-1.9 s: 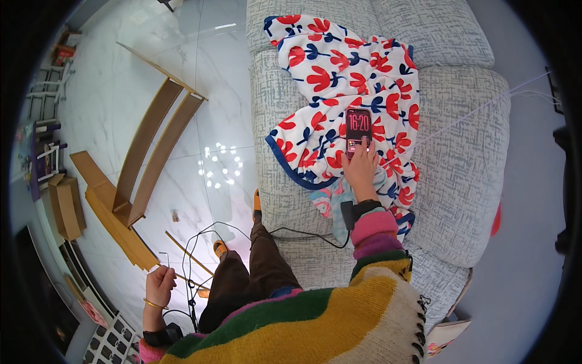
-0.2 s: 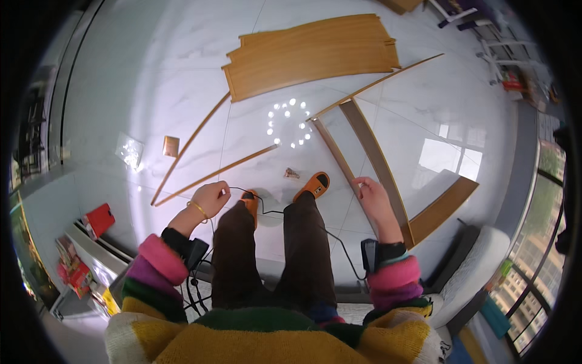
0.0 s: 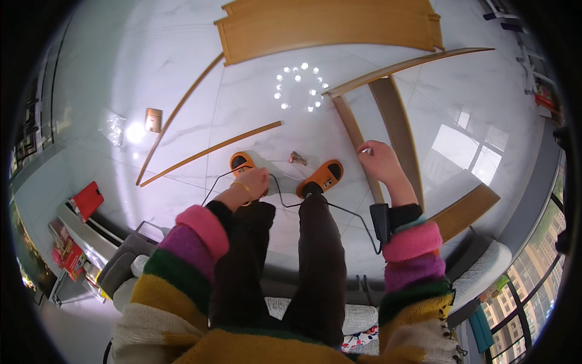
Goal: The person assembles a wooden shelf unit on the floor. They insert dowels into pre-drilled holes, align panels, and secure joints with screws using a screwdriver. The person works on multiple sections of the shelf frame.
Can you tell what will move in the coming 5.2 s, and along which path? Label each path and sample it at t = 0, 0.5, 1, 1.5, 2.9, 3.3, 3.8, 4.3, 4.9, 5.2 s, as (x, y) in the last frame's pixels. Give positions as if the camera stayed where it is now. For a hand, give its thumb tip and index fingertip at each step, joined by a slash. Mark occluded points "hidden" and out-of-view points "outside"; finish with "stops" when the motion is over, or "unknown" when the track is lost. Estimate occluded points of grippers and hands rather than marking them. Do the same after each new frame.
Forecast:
small clear bag of screws: (297, 159) (297, 159) (297, 108) (291, 100) (267, 82) stops
partly assembled wooden shelf frame: (391, 136) (391, 136) (391, 136) (391, 136) (334, 76) (338, 76) (342, 86) (312, 100) (307, 97) (307, 97)
small metal screw: hidden hidden hidden hidden hidden (371, 69) (371, 79) (370, 90) stops
left hand: (266, 179)/(264, 179) (303, 158)/(301, 153) (290, 114)/(288, 110) (285, 102)/(282, 98) (344, 49)/(347, 56) (378, 62)/(379, 63) (374, 79)/(371, 75) (369, 86)/(369, 89) stops
right hand: (359, 152)/(360, 150) (316, 145)/(317, 147) (307, 109)/(309, 104) (296, 94)/(296, 89) (385, 80)/(390, 77) (393, 82)/(394, 74) (383, 84)/(388, 83) (372, 107)/(375, 99) stops

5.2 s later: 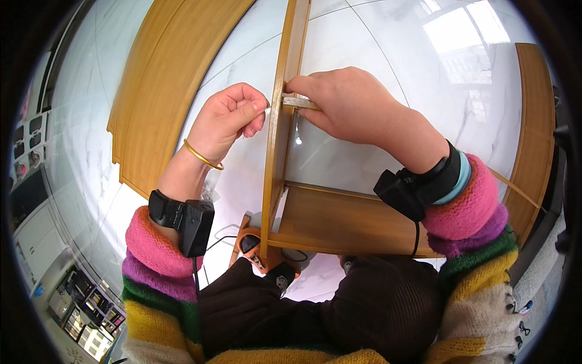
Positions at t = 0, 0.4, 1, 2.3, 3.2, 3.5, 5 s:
partly assembled wooden shelf frame: (279, 146) (278, 143) (283, 142) (330, 122) (339, 117) (336, 116) (331, 108)
small metal screw: (267, 110) (266, 110) (273, 103) (294, 110) hidden hidden (307, 102)
left hand: (262, 100)/(264, 106) (260, 102)/(265, 107) (269, 92)/(272, 92) (287, 91)/(291, 91) (294, 95)/(292, 92) (300, 98)/(294, 97) (307, 120)/(299, 116)
right hand: (310, 109)/(300, 91) (315, 108)/(305, 96) (324, 109)/(309, 95) (337, 120)/(308, 93) (340, 123)/(318, 100) (340, 124)/(317, 101) (363, 85)/(359, 69)

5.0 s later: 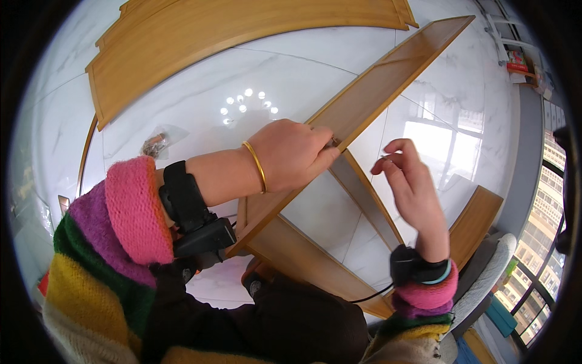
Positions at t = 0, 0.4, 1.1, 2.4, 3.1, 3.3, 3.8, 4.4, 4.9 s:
partly assembled wooden shelf frame: (336, 155) (337, 153) (338, 155) (348, 147) (345, 142) (346, 142) (348, 143) (346, 144) (352, 146)
left hand: (325, 155)/(317, 146) (318, 174)/(329, 142) (318, 173)/(331, 150) (334, 174)/(353, 160) (338, 174)/(349, 162) (339, 174)/(349, 161) (339, 176)/(348, 163) (341, 175)/(348, 164) (342, 178)/(352, 163)
right hand: (384, 164)/(389, 152) (343, 117)/(344, 121) (334, 124)/(335, 128) (333, 120)/(327, 120) (331, 118)/(329, 120) (332, 124)/(331, 125) (337, 126)/(336, 127) (333, 128)/(334, 130) (338, 128)/(337, 127)

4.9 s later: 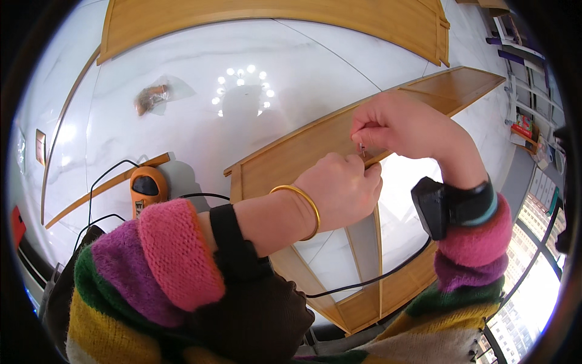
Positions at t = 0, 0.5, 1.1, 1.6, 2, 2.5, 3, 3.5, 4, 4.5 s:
metal hex key: (361, 147) (363, 148) (364, 149) (364, 151) (374, 137) (367, 145) (362, 150) (359, 144) (355, 142) (364, 140)
partly assembled wooden shelf frame: (368, 161) (368, 161) (370, 160) (371, 162) (371, 164) (371, 160) (368, 159) (371, 155) (361, 163) (357, 169)
right hand: (364, 140)/(362, 139) (362, 138)/(361, 137) (360, 142)/(351, 138) (363, 145)/(354, 137) (370, 144)/(369, 142) (361, 135)/(362, 138) (349, 139)/(369, 144) (339, 130)/(339, 137) (347, 137)/(360, 129) (386, 161)/(363, 149)

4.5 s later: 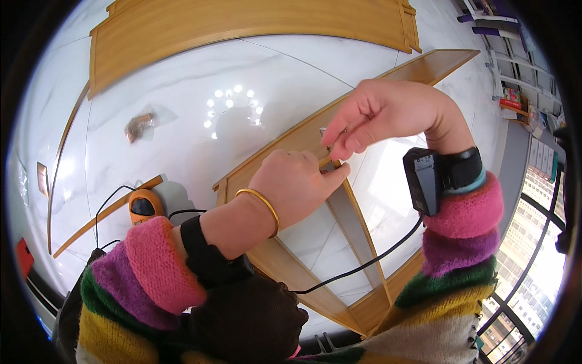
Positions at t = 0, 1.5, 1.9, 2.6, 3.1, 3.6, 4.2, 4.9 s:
left hand: (316, 180)/(337, 167) (308, 178)/(334, 163) (306, 180)/(334, 169) (306, 184)/(339, 169) (302, 182)/(346, 170) (295, 177)/(346, 167) (300, 181)/(334, 168) (308, 183)/(342, 166)
right hand: (347, 147)/(326, 142) (326, 142)/(340, 128) (288, 148)/(293, 136) (304, 128)/(320, 130) (321, 127)/(325, 131) (355, 125)/(363, 121) (310, 146)/(314, 139) (350, 122)/(363, 124)

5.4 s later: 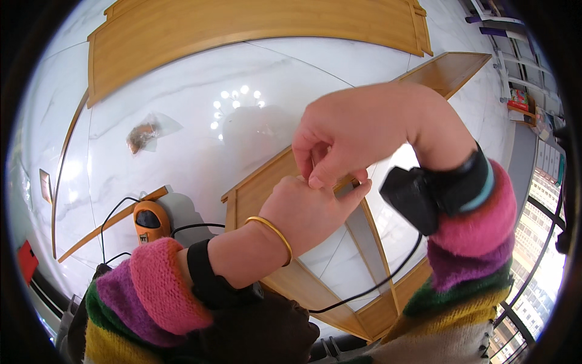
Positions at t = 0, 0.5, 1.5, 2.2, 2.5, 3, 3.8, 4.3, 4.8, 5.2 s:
metal hex key: hidden hidden hidden (344, 163) (345, 155) (344, 153) (338, 162) (333, 151) (321, 151) (340, 157)
partly assembled wooden shelf frame: (346, 185) (345, 178) (346, 181) (345, 178) (348, 175) (347, 176) (338, 175) (339, 173) (329, 171) (321, 166)
small metal screw: hidden hidden hidden hidden (350, 165) (347, 168) (341, 163) (337, 160) (324, 156) (341, 162)
left hand: (330, 201)/(360, 183) (326, 202)/(352, 184) (324, 202)/(356, 184) (319, 206)/(347, 188) (326, 204)/(357, 185) (322, 203)/(355, 183) (313, 198)/(349, 181) (315, 197)/(348, 182) (309, 190)/(312, 159) (307, 193)/(304, 168)
right hand: (332, 181)/(322, 173) (329, 170)/(322, 158) (357, 156)/(358, 153) (316, 164)/(315, 149) (325, 144)/(325, 143) (363, 150)/(369, 149) (317, 173)/(325, 155) (317, 140)/(319, 140) (330, 141)/(333, 140) (355, 165)/(361, 152)

